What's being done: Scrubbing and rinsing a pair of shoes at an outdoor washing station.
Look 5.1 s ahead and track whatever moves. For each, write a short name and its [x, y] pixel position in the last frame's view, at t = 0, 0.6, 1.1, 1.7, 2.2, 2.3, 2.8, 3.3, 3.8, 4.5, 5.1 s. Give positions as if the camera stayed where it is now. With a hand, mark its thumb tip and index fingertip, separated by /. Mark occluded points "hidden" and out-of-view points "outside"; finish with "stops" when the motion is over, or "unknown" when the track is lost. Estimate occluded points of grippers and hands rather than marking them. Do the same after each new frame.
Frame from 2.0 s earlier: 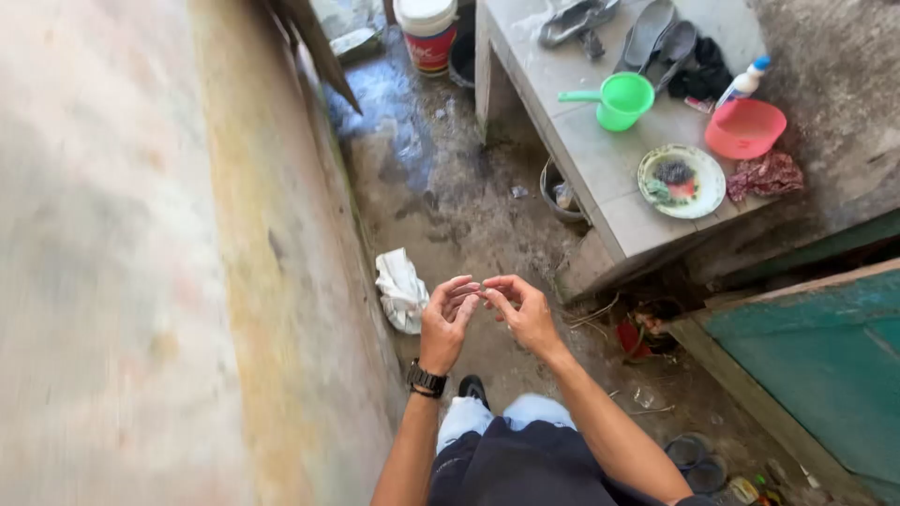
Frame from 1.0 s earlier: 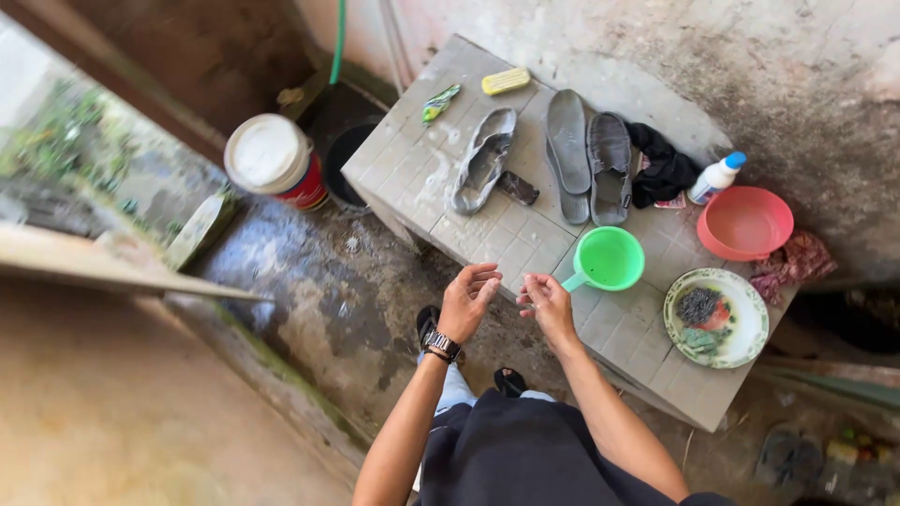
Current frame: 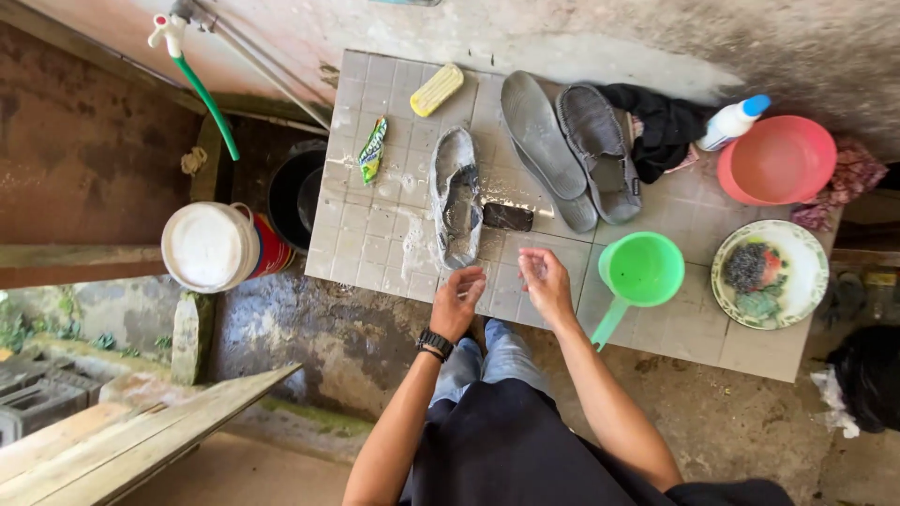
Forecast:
grey slip-on shoe: [456, 197] [451, 191] [452, 217] [456, 220] [450, 220] [446, 225] [458, 215] [457, 209] [450, 217] [436, 225] [403, 220]
small black scrub brush: [508, 216] [502, 202] [484, 178] [481, 172] [450, 254] [427, 267] [428, 256] [429, 244] [431, 231] [417, 213] [433, 169]
left hand: [481, 284]/[478, 272] [432, 256]/[438, 233] [442, 188]/[445, 219] [437, 189]/[461, 189] [412, 245]/[408, 222] [399, 253]/[384, 220] [412, 261]/[398, 235] [416, 261]/[407, 233] [409, 237]/[398, 228] [438, 259]/[446, 247] [341, 232]/[376, 220]
right hand: [521, 260]/[520, 253] [492, 206]/[504, 178] [464, 173]/[472, 149] [457, 176]/[448, 153] [429, 242]/[437, 222] [406, 256]/[415, 240] [417, 229]/[429, 225] [424, 218]/[431, 205] [410, 234]/[414, 203] [398, 204]/[405, 179] [420, 165]/[426, 140]

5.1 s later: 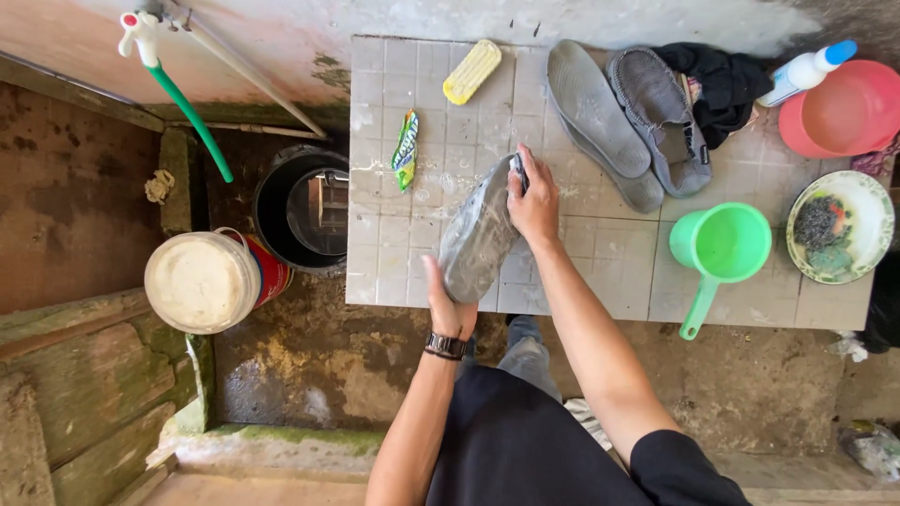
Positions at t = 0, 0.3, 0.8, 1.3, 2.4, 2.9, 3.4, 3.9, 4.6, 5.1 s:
grey slip-on shoe: [478, 232] [484, 210] [475, 228] [484, 233] [468, 232] [468, 233] [360, 304] [250, 365] [251, 275] [260, 228]
small black scrub brush: [519, 174] [454, 262] [549, 153] [527, 216] [479, 217] [559, 176] [540, 176] stops
white tap handle with red cap: [129, 31] [129, 31] [129, 31] [129, 31] [129, 31] [129, 31] [129, 31] [129, 31] [129, 31] [115, 48]
left hand: [439, 261]/[465, 240] [442, 253]/[450, 243] [430, 266]/[441, 255] [439, 277]/[452, 264] [452, 267]/[441, 255] [439, 278]/[457, 273] [347, 329]/[389, 304] [227, 387]/[260, 366] [239, 280]/[262, 279] [247, 231]/[263, 247]
right hand: [513, 173]/[520, 145] [460, 259]/[455, 235] [532, 154]/[543, 125] [511, 228]/[520, 199] [468, 230]/[458, 203] [550, 214]/[556, 187] [381, 340]/[376, 320] [271, 389]/[277, 383] [225, 241]/[230, 235] [122, 51]/[107, 27]

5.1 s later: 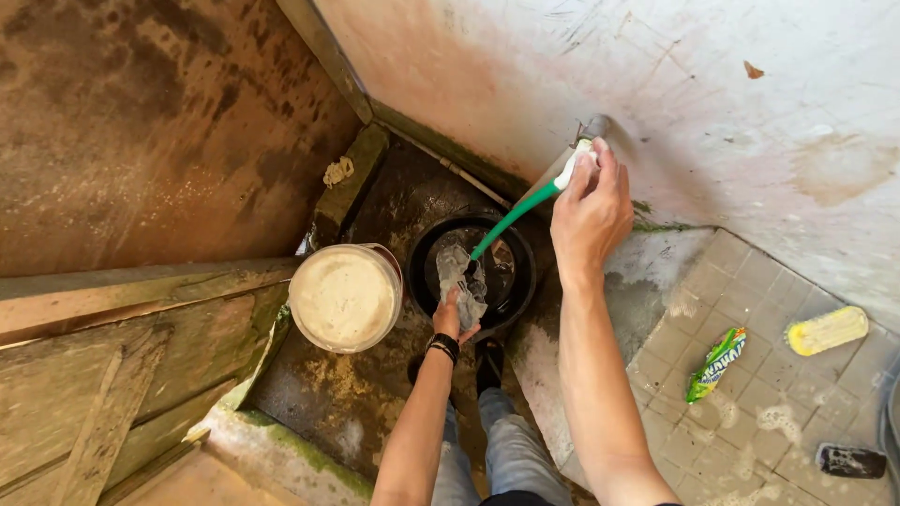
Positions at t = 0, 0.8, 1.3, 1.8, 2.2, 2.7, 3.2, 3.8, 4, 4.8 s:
grey slip-on shoe: [460, 284] [463, 274] [465, 277] [463, 269] [466, 252] [468, 264] [464, 242] [468, 267] [470, 263] [484, 278]
white tap handle with red cap: [591, 157] [597, 158] [605, 178] [605, 178] [605, 178] [605, 178] [605, 178] [605, 178] [605, 178] [600, 186]
left hand: [455, 287]/[443, 297] [454, 280]/[448, 287] [458, 286]/[445, 290] [454, 279]/[449, 275] [455, 282]/[452, 273] [459, 251]/[458, 239] [446, 249]/[463, 257] [466, 270]/[457, 259] [462, 272]/[452, 262] [462, 269]/[456, 269]
right hand: [586, 157]/[602, 139] [599, 180]/[609, 139] [543, 242]/[537, 245] [485, 244]/[481, 258] [465, 282]/[471, 278] [476, 288]/[467, 283] [459, 260]/[462, 263] [490, 260]/[516, 257] [533, 228]/[566, 232] [589, 179]/[609, 186]

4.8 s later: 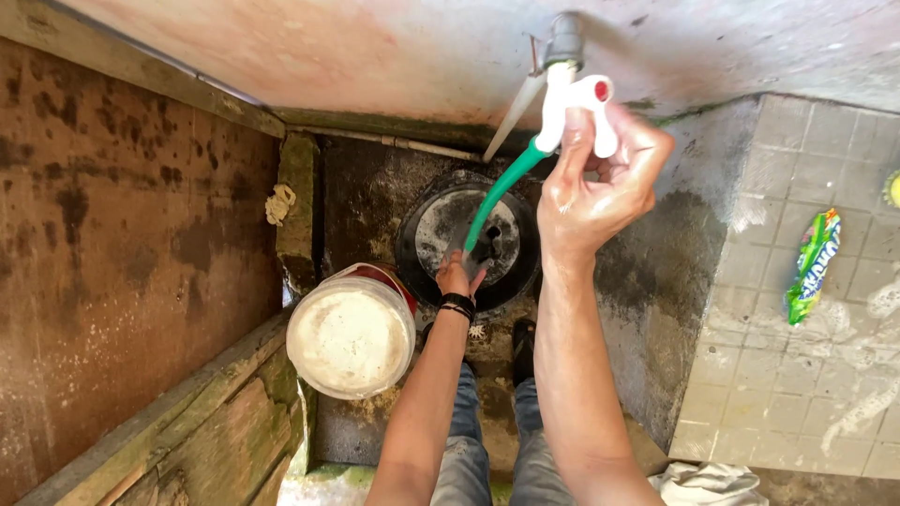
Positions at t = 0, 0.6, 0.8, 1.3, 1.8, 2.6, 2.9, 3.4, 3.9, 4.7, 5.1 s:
grey slip-on shoe: [481, 246] [460, 241] [458, 246] [466, 254] [471, 245] [424, 220] [428, 226] [457, 235] [457, 242] [478, 242] [466, 252]
left hand: [454, 250]/[448, 250] [445, 261]/[454, 253] [440, 260]/[453, 253] [469, 245]/[474, 245] [445, 260]/[464, 262] [449, 282]/[431, 256] [434, 269]/[427, 267] [457, 288]/[442, 265] [464, 271]/[452, 252] [478, 247]/[460, 244] [441, 243]/[444, 227]
right hand: [581, 109]/[614, 106] [449, 244]/[460, 246] [458, 230]/[457, 245] [506, 267]/[496, 290] [482, 287]/[492, 248] [442, 239]/[464, 252] [443, 262]/[452, 242] [472, 259]/[491, 243] [463, 272]/[465, 260] [486, 247]/[489, 238] [478, 225]/[477, 251]

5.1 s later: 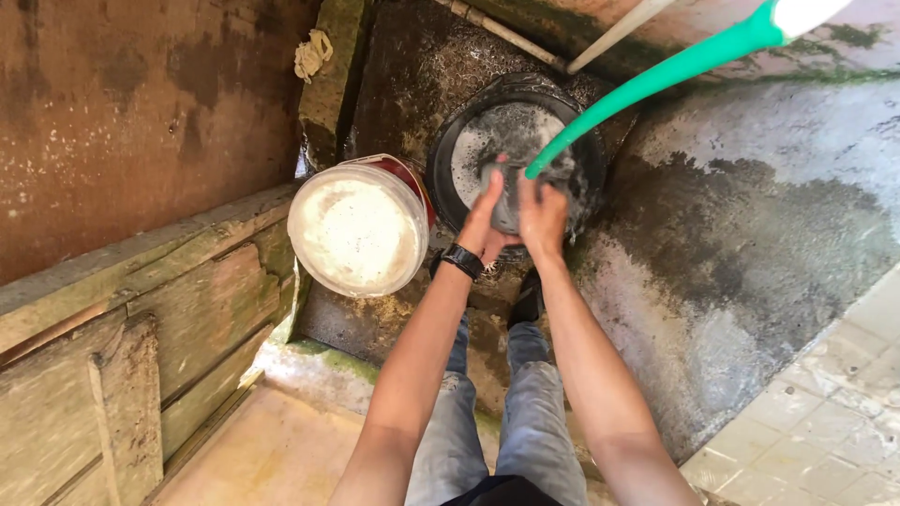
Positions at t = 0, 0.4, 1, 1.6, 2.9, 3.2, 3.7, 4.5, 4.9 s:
grey slip-on shoe: [517, 197] [523, 200] [521, 190] [539, 185] [504, 214] [497, 220] [484, 164] stops
left hand: [497, 179]/[502, 160] [452, 176]/[490, 156] [508, 210]/[509, 150] [511, 209]/[512, 163] [489, 235]/[468, 235] [485, 254]/[482, 241] [496, 217]/[491, 210] [513, 197]/[509, 187] [499, 177]/[496, 173]
right hand: [542, 170]/[529, 199] [513, 189]/[499, 185] [526, 182]/[521, 177] [548, 175]/[542, 172] [504, 223]/[513, 221] [510, 224]/[504, 226] [496, 206]/[495, 195] [519, 148]/[507, 174] [508, 182]/[491, 177]

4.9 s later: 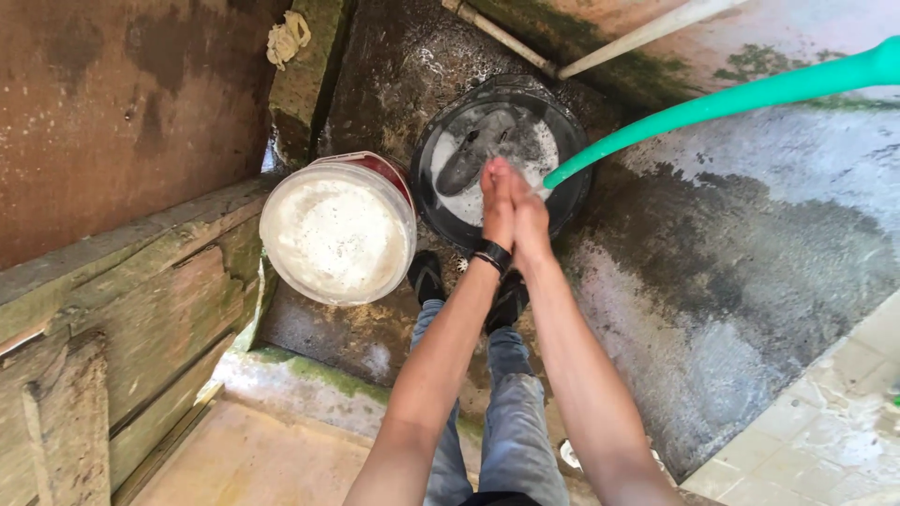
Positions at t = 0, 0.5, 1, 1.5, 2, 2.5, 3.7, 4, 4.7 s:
white tap handle with red cap: hidden outside [822, 59] [865, 53] outside outside [822, 8] outside outside
left hand: [503, 170]/[498, 164] [516, 201]/[513, 199] [506, 181]/[492, 166] [497, 194]/[492, 179] [510, 218]/[519, 210] [543, 267]/[549, 248] [571, 200]/[583, 170] [551, 219]/[559, 190] [639, 421]/[592, 311]
right hand: [517, 177]/[497, 170] [536, 208]/[537, 204] [853, 119]/[849, 140] outside/[852, 104] [598, 197]/[590, 182] [572, 254]/[557, 234] [825, 24]/[756, 104] outside/[775, 68] [618, 293]/[591, 239]

